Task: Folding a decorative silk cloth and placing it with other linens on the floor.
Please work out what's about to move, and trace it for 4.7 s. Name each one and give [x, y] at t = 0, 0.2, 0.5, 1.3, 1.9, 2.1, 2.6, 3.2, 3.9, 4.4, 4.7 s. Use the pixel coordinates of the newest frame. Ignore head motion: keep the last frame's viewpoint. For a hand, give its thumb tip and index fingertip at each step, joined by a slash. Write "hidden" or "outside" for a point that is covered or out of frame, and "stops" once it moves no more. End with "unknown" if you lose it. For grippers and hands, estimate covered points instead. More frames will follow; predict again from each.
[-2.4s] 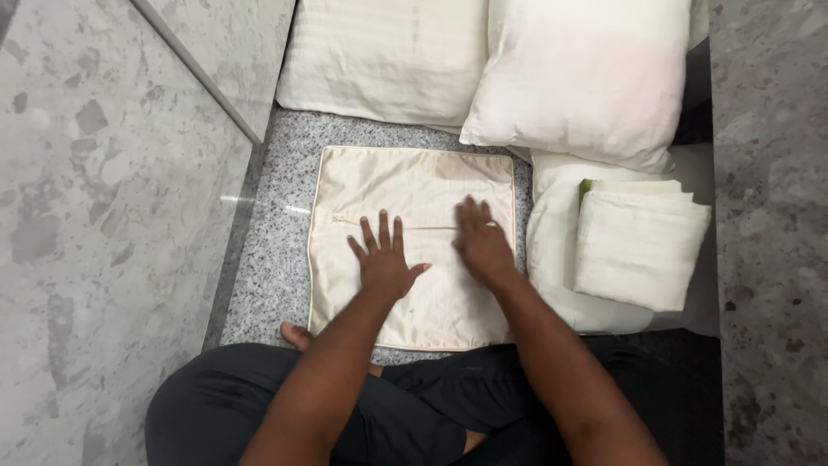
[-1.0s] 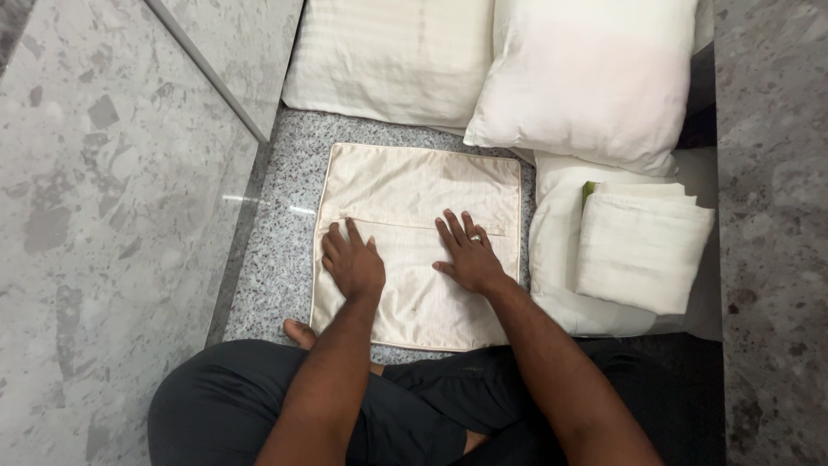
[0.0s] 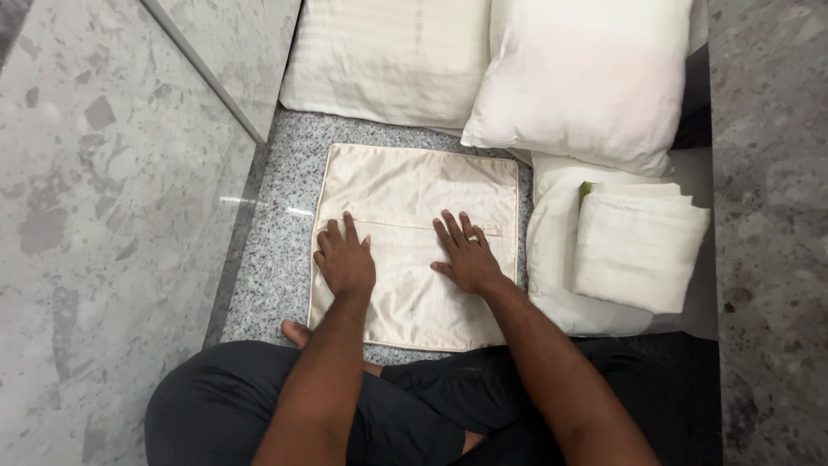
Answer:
green, purple and cream silk cloth: [415, 245] [415, 246] [417, 246] [429, 236] [427, 226] [429, 221] [425, 214] [426, 213] [421, 215] stops
left hand: [369, 240]/[344, 213] [369, 243]/[346, 217] [366, 243]/[349, 214] [414, 321]/[416, 302] [360, 257]/[360, 241] [350, 227]/[345, 223] [342, 218]/[328, 210] [330, 218]/[326, 213] [324, 230]/[309, 235] [328, 239]/[309, 243] [324, 248]/[305, 246]
right hand: [432, 266]/[437, 221] [432, 264]/[438, 219] [458, 252]/[485, 210] [441, 345]/[438, 311] [494, 253]/[501, 249] [502, 241]/[515, 243] [504, 250]/[509, 245] [514, 245]/[522, 237] stops

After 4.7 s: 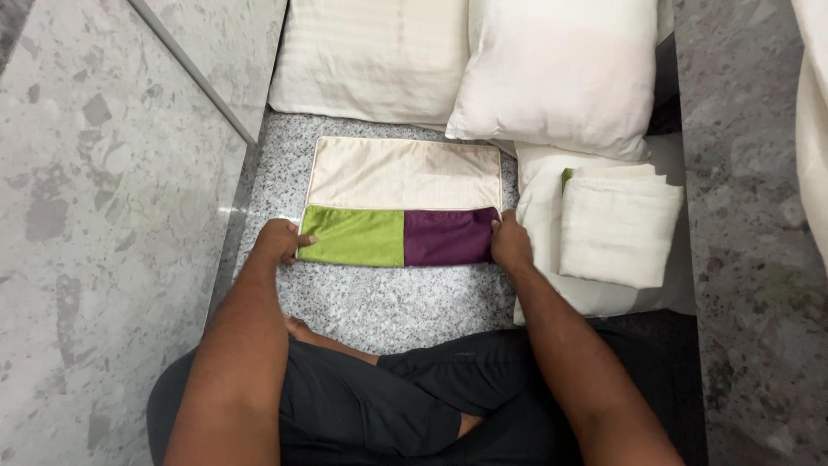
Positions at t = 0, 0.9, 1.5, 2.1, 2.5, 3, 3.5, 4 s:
left hand: [315, 238]/[296, 237] [339, 217]/[308, 192] [418, 254]/[399, 215] [407, 270]/[396, 206] [396, 274]/[413, 233] [369, 260]/[391, 219] [378, 257]/[394, 229] [383, 249]/[373, 238]
right hand: [493, 220]/[504, 218] [472, 222]/[486, 197] [425, 255]/[447, 213] [434, 249]/[465, 203] [449, 284]/[450, 236] [455, 263]/[436, 229] [450, 271]/[435, 230] [463, 251]/[448, 230]

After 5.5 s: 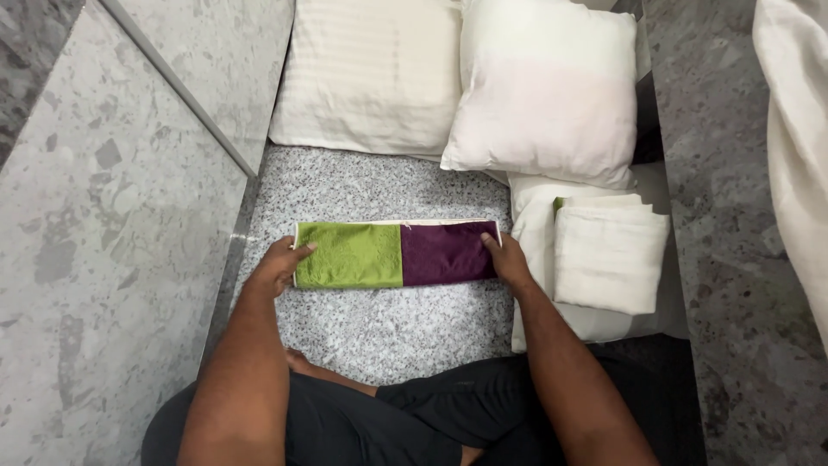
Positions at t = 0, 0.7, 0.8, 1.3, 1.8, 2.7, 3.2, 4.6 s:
left hand: [316, 248]/[313, 245] [307, 239]/[291, 241] [306, 238]/[287, 239] [309, 240]/[285, 234] [392, 259]/[376, 217] [394, 255]/[378, 219] [404, 279]/[396, 245] [401, 266]/[389, 232]
right hand: [487, 233]/[484, 237] [485, 231]/[493, 215] [482, 237]/[496, 215] [487, 235]/[497, 213] [415, 272]/[424, 228] [407, 266]/[419, 226] [396, 297]/[406, 253] [394, 269]/[402, 231]

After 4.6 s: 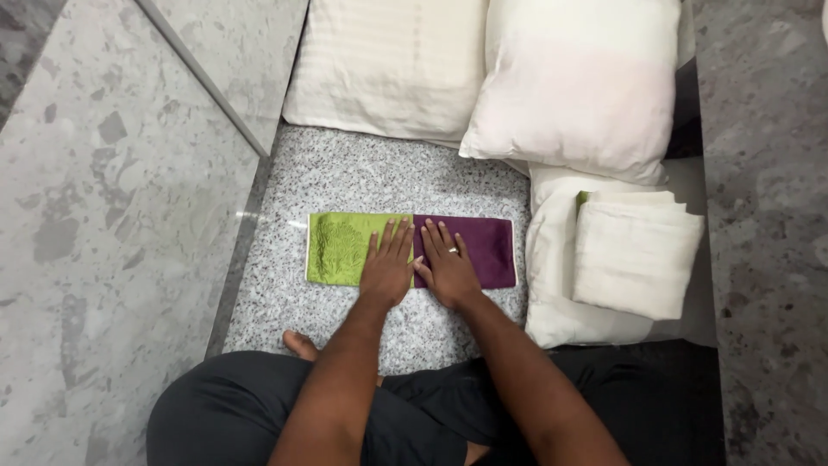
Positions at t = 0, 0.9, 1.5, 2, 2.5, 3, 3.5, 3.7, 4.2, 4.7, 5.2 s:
green, purple and cream silk cloth: [413, 250] [413, 250] [417, 260] [416, 263] [412, 261] [418, 237] [419, 250] [422, 248] [424, 245] [437, 253] [456, 248]
left hand: [421, 260]/[411, 225] [316, 231]/[278, 224] [337, 236]/[317, 234] [364, 211]/[356, 206] [340, 196]/[333, 179] [295, 194]/[312, 200] [351, 219]/[318, 211] [348, 221]/[316, 225] [366, 212]/[361, 212] [426, 216]/[423, 210] [438, 215]/[434, 217]
right hand: [414, 263]/[424, 224] [464, 248]/[495, 217] [424, 274]/[432, 234] [415, 281]/[417, 245] [407, 309]/[414, 250] [484, 239]/[488, 225] [495, 245]/[515, 220] [497, 234]/[514, 208] [427, 253]/[437, 224] [455, 229]/[420, 229] [474, 242]/[474, 236]

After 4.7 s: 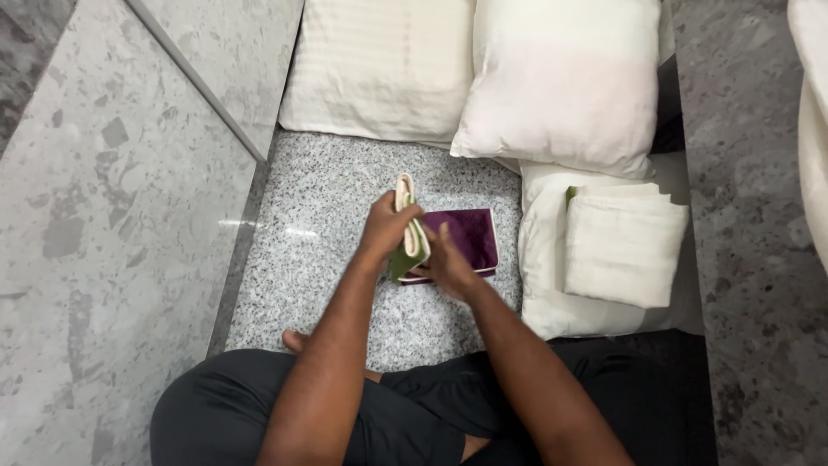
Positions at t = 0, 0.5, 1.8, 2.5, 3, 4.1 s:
green, purple and cream silk cloth: [427, 241] [446, 238] [436, 241] [432, 250] [431, 250] [416, 252]
left hand: [417, 209]/[414, 204] [429, 208]/[426, 211] [404, 250]/[416, 215] [425, 264]/[424, 238] [416, 263]/[408, 224] [395, 249]/[367, 220]
right hand: [446, 221]/[413, 224] [467, 235]/[467, 230] [471, 244]/[482, 231] [426, 253]/[424, 219] [431, 246]/[456, 212] [434, 250]/[459, 214]

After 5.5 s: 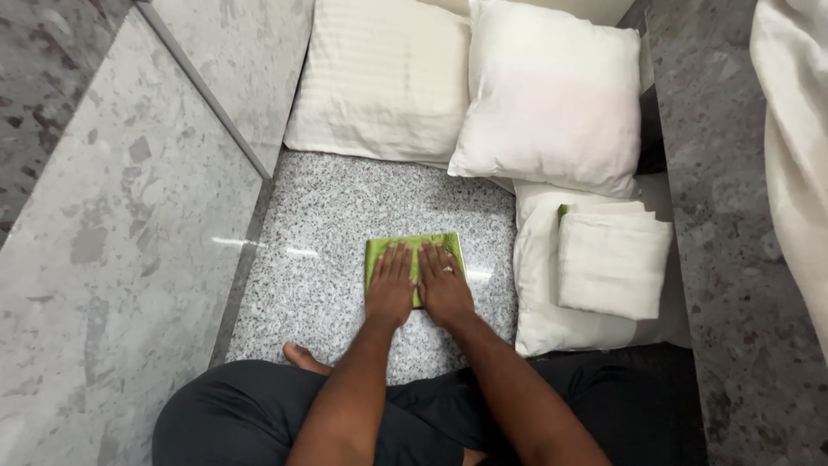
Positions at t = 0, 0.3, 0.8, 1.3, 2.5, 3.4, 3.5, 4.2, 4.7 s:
green, purple and cream silk cloth: [414, 269] [414, 269] [414, 269] [414, 269] [414, 276] [427, 282] [429, 284] [419, 286] [420, 262]
left hand: [415, 279]/[408, 248] [399, 269]/[378, 242] [413, 277]/[402, 244] [407, 262]/[394, 231] [383, 261]/[364, 258] [412, 246]/[404, 233] [417, 249]/[412, 237] [395, 230]/[393, 233] [411, 267]/[389, 252]
right hand: [417, 280]/[422, 248] [420, 277]/[446, 239] [414, 280]/[425, 244] [409, 278]/[424, 240] [449, 263]/[472, 234] [446, 276]/[454, 237] [440, 275]/[443, 241] [437, 275]/[440, 267] [428, 279]/[457, 241]

